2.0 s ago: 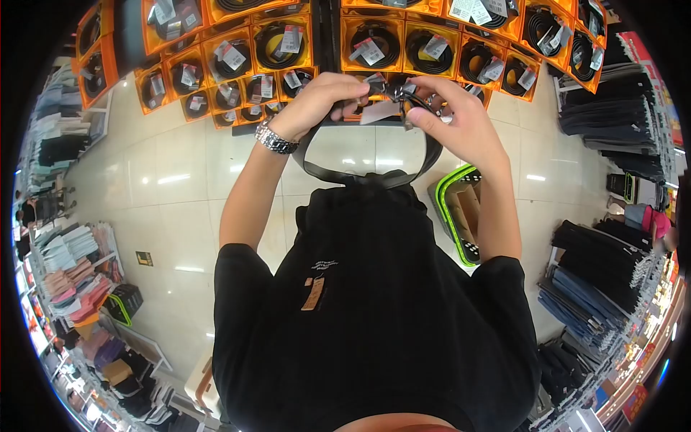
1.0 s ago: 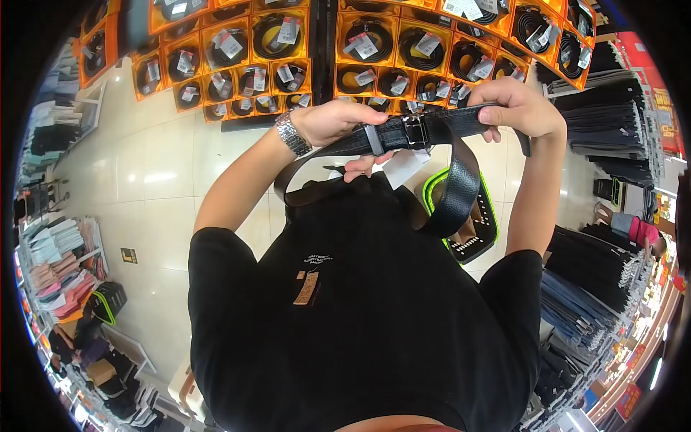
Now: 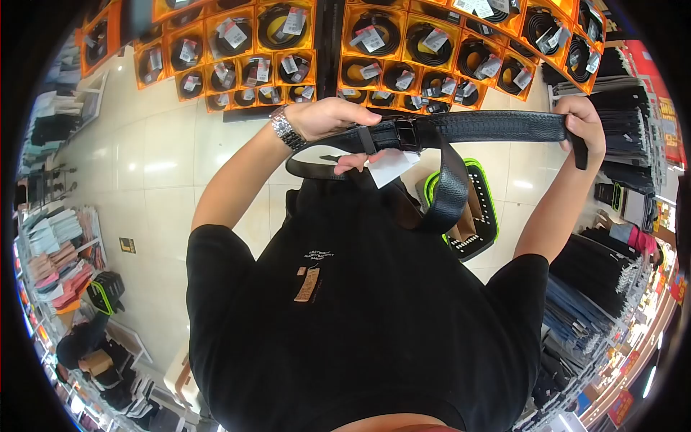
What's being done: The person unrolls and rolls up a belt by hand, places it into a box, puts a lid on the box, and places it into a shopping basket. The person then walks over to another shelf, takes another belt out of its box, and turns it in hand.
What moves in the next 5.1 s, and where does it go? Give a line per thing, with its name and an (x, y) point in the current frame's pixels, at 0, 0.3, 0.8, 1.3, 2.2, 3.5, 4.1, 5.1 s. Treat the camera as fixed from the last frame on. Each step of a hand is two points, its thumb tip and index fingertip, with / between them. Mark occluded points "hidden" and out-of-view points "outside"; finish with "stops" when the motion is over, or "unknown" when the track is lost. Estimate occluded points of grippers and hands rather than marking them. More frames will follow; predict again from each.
black leather belt: (423, 138) (405, 125) (384, 152) (374, 137) (367, 123) (410, 112) (409, 121) (400, 137)
left hand: (381, 116)/(373, 161) (376, 117)/(375, 117) (351, 154)/(358, 130) (331, 150)/(328, 135) (304, 132)/(307, 132) (346, 133)/(360, 104) (354, 117)/(358, 97) (360, 147)/(369, 126)
right hand: (570, 118)/(561, 127) (526, 123)/(519, 125) (443, 178)/(448, 175) (435, 192)/(431, 183) (429, 173)/(433, 177) (477, 101)/(465, 103) (469, 127)/(458, 109) (420, 165)/(423, 132)

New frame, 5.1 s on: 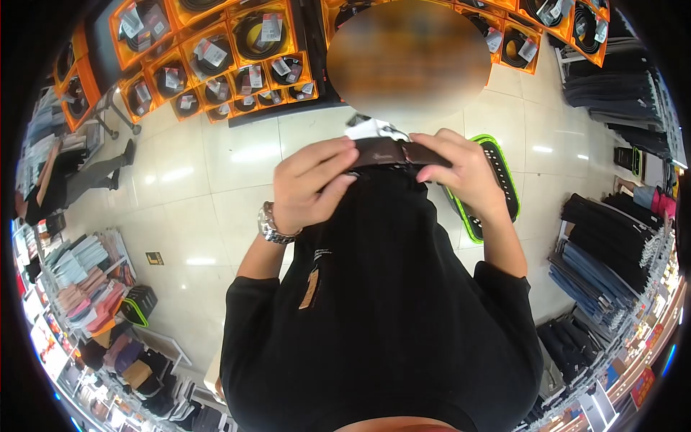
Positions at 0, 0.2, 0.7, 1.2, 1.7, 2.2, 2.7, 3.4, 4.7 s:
black leather belt: (391, 154) (395, 154) (400, 149) (388, 130) (385, 132) (390, 132) (368, 132) (409, 119) (480, 120)
left hand: (348, 173)/(353, 152) (352, 172)/(357, 153) (359, 167)/(365, 146) (333, 146)/(332, 124) (342, 143)/(343, 122) (351, 146)/(358, 122) (349, 141)/(336, 108) (401, 141)/(381, 103) (471, 136)/(462, 102)
right hand: (416, 181)/(418, 141) (417, 183)/(421, 134) (411, 188)/(418, 131) (428, 147)/(427, 121) (408, 158)/(414, 124) (406, 153)/(409, 114) (390, 147)/(390, 113) (422, 147)/(423, 86) (495, 149)/(499, 106)

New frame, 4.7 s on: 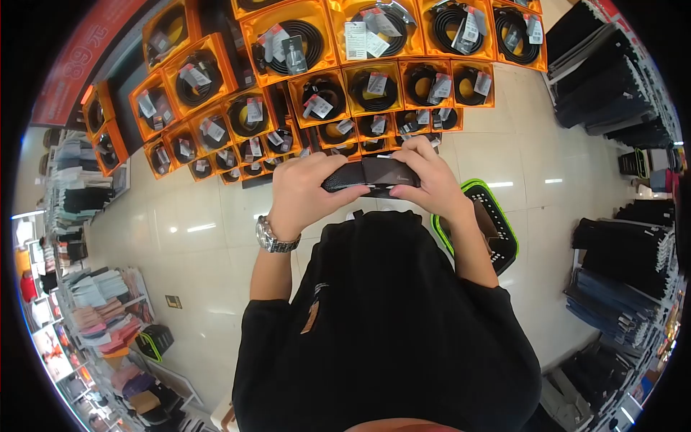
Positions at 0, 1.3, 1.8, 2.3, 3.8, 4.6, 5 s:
black leather belt: (369, 175) (374, 188) (367, 191) (409, 192) (399, 188) (393, 180) (381, 165)
left hand: (360, 190)/(344, 166) (298, 188)/(300, 154) (268, 170)/(315, 137) (364, 184)/(364, 180) (344, 184)/(349, 159) (362, 181)/(367, 149) (350, 165)/(357, 169)
right hand: (391, 196)/(396, 157) (448, 156)/(430, 136) (438, 151)/(428, 133) (490, 148)/(444, 137) (483, 161)/(434, 146) (397, 182)/(405, 159) (390, 173)/(403, 154)

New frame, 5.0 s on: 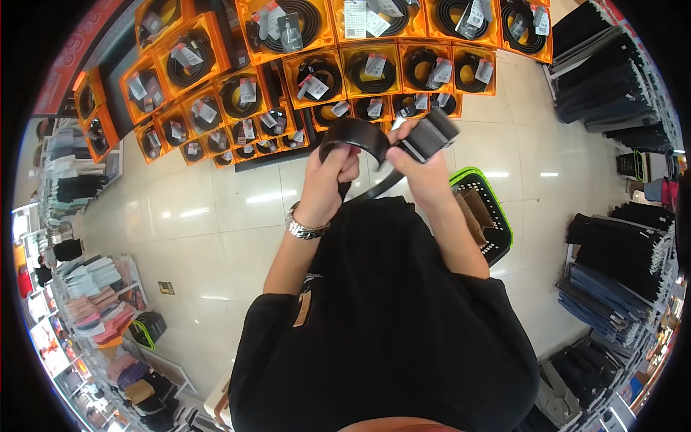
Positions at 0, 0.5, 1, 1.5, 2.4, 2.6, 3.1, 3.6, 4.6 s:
black leather belt: (378, 146) (367, 150) (377, 141) (379, 128) (328, 116) (313, 113) (355, 138) (365, 139) (337, 131)
left hand: (345, 145)/(352, 149) (362, 152)/(360, 126) (370, 150)/(353, 110) (342, 133)/(370, 120) (321, 101)/(338, 93) (297, 98)/(309, 91) (328, 129)/(335, 109) (345, 126)/(353, 105) (316, 123)/(322, 94)
right hand: (387, 154)/(401, 135) (362, 180)/(377, 149) (388, 154)/(398, 123) (400, 137)/(401, 115) (355, 175)/(363, 145) (355, 180)/(358, 146) (381, 166)/(382, 130) (369, 172)/(375, 142) (394, 158)/(406, 146)

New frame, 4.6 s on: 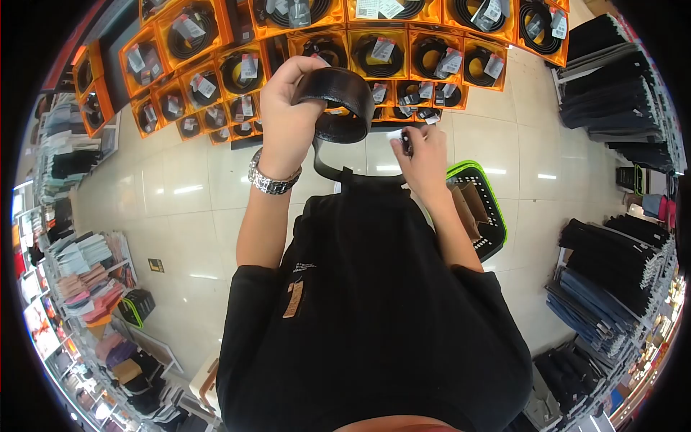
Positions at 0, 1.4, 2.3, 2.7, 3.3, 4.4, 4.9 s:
black leather belt: (340, 110) (363, 124) (333, 106) (364, 129) (341, 105) (370, 106) (322, 93)
left hand: (320, 99)/(328, 69) (359, 118)/(367, 89) (313, 88)/(314, 71) (356, 122)/(365, 100) (327, 93)/(332, 92) (353, 105)/(349, 80) (306, 81)/(307, 80)
right hand: (396, 143)/(410, 132) (364, 148)/(367, 123) (380, 144)/(378, 133) (364, 153)/(369, 122) (350, 149)/(354, 122) (383, 124)/(384, 112) (356, 166)/(355, 134)

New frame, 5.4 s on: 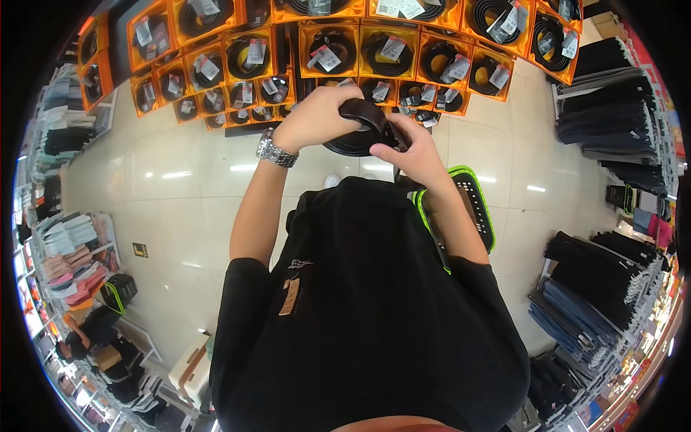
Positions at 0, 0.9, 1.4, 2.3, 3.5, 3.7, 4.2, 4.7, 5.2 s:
black leather belt: (363, 127) (348, 91) (364, 59) (373, 58) (374, 102) (377, 108) (383, 143) (382, 132) (394, 145)
left hand: (358, 125)/(361, 109) (337, 81)/(332, 93) (337, 46)/(348, 34) (362, 56)/(367, 70) (363, 96)/(361, 80) (357, 106)/(356, 83) (366, 147)/(375, 119) (373, 125)/(368, 107) (380, 147)/(382, 123)
right hand: (373, 151)/(378, 120) (363, 138)/(370, 112) (404, 139)/(400, 138) (434, 108)/(412, 70) (379, 114)/(387, 98) (387, 120)/(400, 96) (379, 157)/(397, 103) (389, 130)/(393, 117) (399, 142)/(427, 106)

